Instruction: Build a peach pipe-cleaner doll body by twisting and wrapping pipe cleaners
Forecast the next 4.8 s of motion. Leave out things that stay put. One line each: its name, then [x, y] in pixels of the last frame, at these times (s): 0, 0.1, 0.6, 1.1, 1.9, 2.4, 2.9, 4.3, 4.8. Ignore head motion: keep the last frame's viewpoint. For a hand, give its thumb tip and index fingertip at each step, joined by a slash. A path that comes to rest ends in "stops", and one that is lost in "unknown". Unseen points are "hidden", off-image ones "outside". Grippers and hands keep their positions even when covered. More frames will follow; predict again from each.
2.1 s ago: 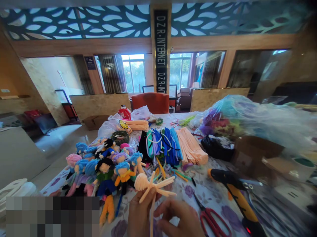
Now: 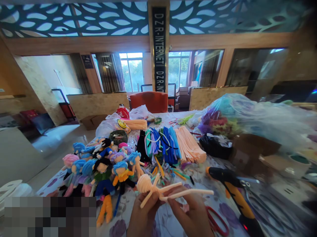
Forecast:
peach pipe-cleaner doll body: [154, 189] [154, 189] [153, 191] [150, 189] [161, 198] [159, 199] [150, 188] [150, 189] [147, 185]
left hand: [158, 192]/[158, 192] [159, 193]/[158, 193] [159, 194]/[156, 198] [156, 194]/[153, 195] [165, 200]/[164, 209] [166, 199]/[164, 202] [156, 191]/[154, 193] [157, 191]/[158, 200] [152, 186]/[153, 192]
right hand: [170, 198]/[166, 199] [170, 199]/[166, 201] [169, 193]/[170, 199] [167, 195]/[167, 199] [166, 196]/[166, 201] [166, 204]/[164, 212] [156, 207]/[154, 201] [158, 202]/[156, 213] [160, 206]/[159, 221]

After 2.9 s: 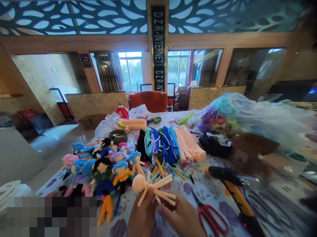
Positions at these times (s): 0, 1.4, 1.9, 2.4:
left hand: [156, 190]/[154, 192] [157, 190]/[159, 199] [152, 185]/[154, 191] [160, 190]/[160, 196]
right hand: [157, 206]/[155, 200] [159, 201]/[157, 212] [160, 205]/[160, 220] [159, 216]/[156, 218]

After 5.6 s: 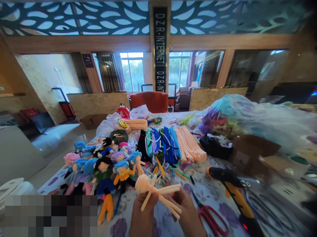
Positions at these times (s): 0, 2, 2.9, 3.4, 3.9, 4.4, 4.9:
peach pipe-cleaner doll body: hidden [162, 188] [161, 201] [161, 202] [161, 203] stops

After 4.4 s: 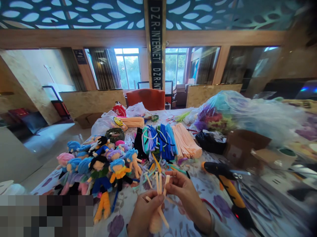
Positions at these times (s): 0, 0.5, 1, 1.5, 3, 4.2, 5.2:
peach pipe-cleaner doll body: [158, 201] [157, 201] [151, 196] [151, 197] [171, 213] [156, 201] [156, 198]
left hand: [164, 196]/[164, 201] [164, 197]/[162, 203] [158, 189]/[156, 197] [158, 189]/[156, 198] [175, 219]/[178, 227] [160, 194]/[160, 201] [160, 191]/[160, 197]
right hand: [165, 185]/[167, 181] [166, 182]/[165, 186] [169, 191]/[163, 192] [165, 190]/[164, 188] [172, 200]/[171, 201] [163, 193]/[166, 197] [160, 193]/[161, 198]

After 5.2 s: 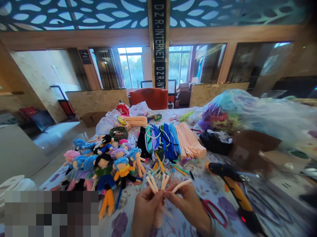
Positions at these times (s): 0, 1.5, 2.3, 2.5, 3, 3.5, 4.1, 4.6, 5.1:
peach pipe-cleaner doll body: [159, 197] [160, 198] [172, 214] [177, 218] [171, 213] [161, 200] [161, 200] [164, 201] [164, 200]
left hand: [164, 190]/[164, 196] [166, 191]/[166, 195] [180, 212]/[180, 222] [181, 222]/[183, 231] [178, 211]/[179, 218] [166, 193]/[165, 198] [166, 192]/[166, 196] [169, 193]/[169, 198] [168, 194]/[167, 198]
right hand: [164, 192]/[164, 198] [165, 191]/[166, 196] [181, 205]/[182, 203] [182, 205]/[182, 205] [173, 194]/[175, 198] [171, 189]/[175, 192] [166, 191]/[168, 196] stops

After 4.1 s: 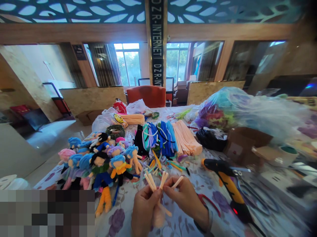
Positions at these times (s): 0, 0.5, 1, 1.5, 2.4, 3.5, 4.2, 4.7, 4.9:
peach pipe-cleaner doll body: [158, 196] [160, 196] [160, 196] [160, 197] [154, 194] [168, 209] [157, 198] stops
left hand: [162, 188]/[162, 192] [165, 189]/[165, 194] [164, 190]/[164, 194] [164, 192]/[164, 190] [158, 184]/[159, 191] [173, 210]/[175, 220] [162, 188]/[163, 192] stops
right hand: [162, 187]/[164, 192] [162, 188]/[164, 193] [162, 187]/[165, 194] [162, 188]/[165, 196] [166, 184]/[165, 183] [168, 191]/[171, 195] [163, 187]/[165, 186] [164, 188]/[164, 193] [166, 190]/[164, 194]

